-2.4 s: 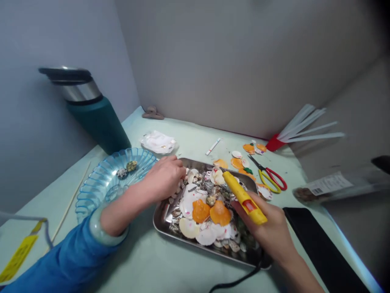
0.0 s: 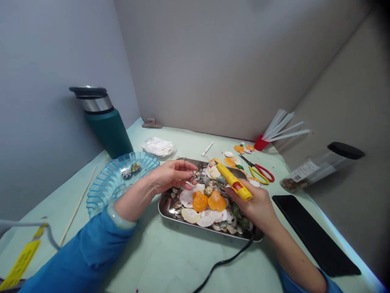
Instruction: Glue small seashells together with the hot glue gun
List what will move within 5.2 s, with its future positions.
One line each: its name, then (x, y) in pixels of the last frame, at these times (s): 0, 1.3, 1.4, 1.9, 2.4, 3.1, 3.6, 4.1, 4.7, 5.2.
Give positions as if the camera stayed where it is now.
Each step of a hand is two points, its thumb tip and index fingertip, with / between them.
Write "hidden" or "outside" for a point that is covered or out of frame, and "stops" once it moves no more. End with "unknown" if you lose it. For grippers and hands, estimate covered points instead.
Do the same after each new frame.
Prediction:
yellow hot glue gun: (234, 182) (238, 180) (238, 180) (237, 182) (235, 181) (238, 178) (243, 180) (239, 181) (235, 187) (233, 189)
left hand: (193, 175)/(197, 171) (183, 179)/(194, 176) (193, 191)/(200, 191) (197, 205)/(200, 210) (212, 192)/(206, 191) (217, 196)/(211, 196) (209, 186)/(206, 190) (213, 184)/(208, 184) (215, 188)/(210, 190) (211, 190)/(216, 192)
right hand: (227, 189)/(230, 190) (229, 187)/(232, 187) (229, 188)/(231, 188) (228, 189)/(233, 192) (221, 191)/(222, 186) (219, 184)/(219, 180) (223, 187)/(220, 184) (221, 190)/(218, 187) (217, 195)/(215, 192) (216, 196)/(215, 194)

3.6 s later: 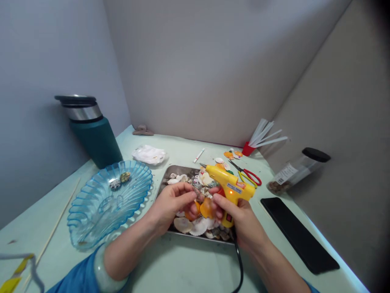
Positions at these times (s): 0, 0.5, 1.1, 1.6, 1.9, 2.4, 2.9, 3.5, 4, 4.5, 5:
yellow hot glue gun: (232, 186) (228, 187) (225, 193) (223, 195) (222, 198) (226, 194) (234, 195) (235, 190) (231, 191) (232, 193) (231, 203)
small white speckled seashell: (198, 195) (202, 192) (203, 197) (205, 198) (203, 199) (200, 197) (206, 205) (206, 204) (205, 200) (198, 195) (189, 185)
left hand: (201, 193)/(197, 198) (205, 191)/(200, 192) (206, 195)/(202, 198) (203, 198)/(208, 199) (202, 199)/(204, 202) (203, 196)/(198, 200) (209, 207)/(207, 213) (208, 208)/(206, 204) (207, 203)/(208, 199) (201, 195)/(201, 198) (191, 186)/(190, 185)
right hand: (214, 194)/(211, 191) (212, 197)/(210, 195) (208, 203)/(207, 199) (207, 204)/(207, 202) (206, 207)/(204, 203) (208, 204)/(207, 201) (212, 201)/(213, 194) (215, 199)/(217, 190) (211, 202)/(213, 194) (214, 201)/(214, 194) (217, 213)/(215, 206)

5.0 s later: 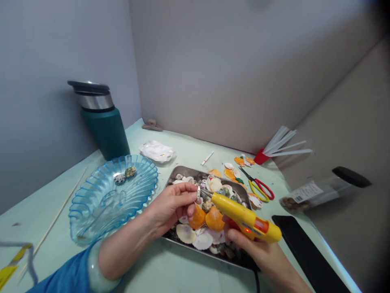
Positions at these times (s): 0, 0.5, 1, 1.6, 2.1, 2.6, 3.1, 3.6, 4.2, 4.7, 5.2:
small white speckled seashell: (199, 192) (199, 196) (199, 197) (199, 198) (199, 198) (199, 198) (199, 201) (199, 201) (199, 201) (198, 198) (200, 201)
left hand: (202, 195)/(199, 193) (200, 198)/(199, 195) (200, 200)/(198, 195) (198, 200)/(198, 194) (198, 201)/(199, 193) (198, 201)/(199, 194) (200, 202)/(200, 195) (201, 203)/(200, 196) (200, 204)/(199, 197) (198, 201)/(200, 195) (199, 205)/(199, 198)
right hand: (228, 229)/(226, 220) (227, 230)/(225, 220) (226, 234)/(225, 223) (226, 237)/(223, 226) (228, 232)/(225, 225) (227, 234)/(224, 220) (227, 233)/(225, 224) (226, 231)/(225, 226) (226, 232)/(224, 225) (226, 236)/(223, 225) (227, 229)/(224, 226)

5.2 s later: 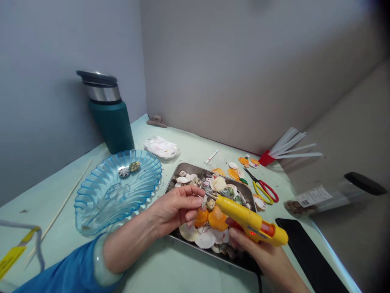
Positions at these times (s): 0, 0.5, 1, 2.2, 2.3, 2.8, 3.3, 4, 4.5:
left hand: (204, 203)/(204, 196) (204, 202)/(204, 194) (204, 201)/(204, 194) (204, 195)/(201, 192) (204, 194)/(200, 192) (206, 195)/(200, 194) (204, 194)/(201, 193) (205, 197)/(203, 194) (204, 198)/(203, 195)

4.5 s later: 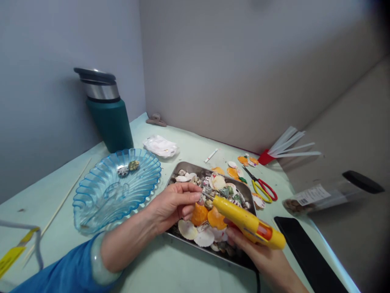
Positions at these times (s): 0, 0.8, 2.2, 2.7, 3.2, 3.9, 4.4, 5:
yellow hot glue gun: (248, 224) (257, 213) (206, 225) stops
small white speckled seashell: (203, 195) (189, 175) (194, 183) (197, 188) (196, 186) (201, 190) (201, 192) hidden
gray ribbed spiral seashell: hidden hidden (221, 186) (225, 177) (228, 178) (218, 191) (208, 192) (207, 196)
left hand: (203, 197)/(202, 194) (191, 178)/(189, 174) (197, 186)/(193, 184) (200, 189)/(198, 186) (200, 186)/(196, 185) (204, 190)/(197, 192) (197, 193)/(199, 193) (198, 199)/(205, 198)
right hand: (227, 229)/(227, 228) (234, 217)/(233, 211) (220, 189)/(216, 186) (230, 176)/(222, 171) (231, 172)/(224, 185) (221, 183)/(219, 198) (212, 186)/(208, 198) (211, 188)/(206, 200)

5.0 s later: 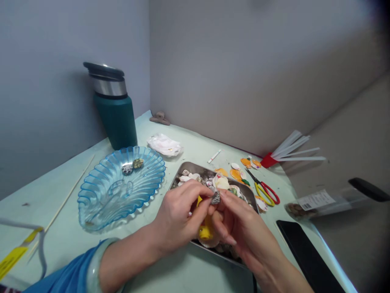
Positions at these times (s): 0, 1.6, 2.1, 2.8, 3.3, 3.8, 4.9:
small white speckled seashell: hidden hidden hidden (212, 200) (216, 208) (215, 210) (214, 210)
gray ribbed spiral seashell: (215, 198) (207, 190) (208, 193) (211, 192) (215, 198) stops
left hand: (206, 200)/(213, 199) (205, 183)/(207, 189) (209, 187)/(208, 192) (211, 194)/(215, 185) (213, 201)/(219, 196) (215, 202)/(220, 198) (214, 202)/(220, 199)
right hand: (219, 190)/(213, 202) (352, 271)/outside unknown

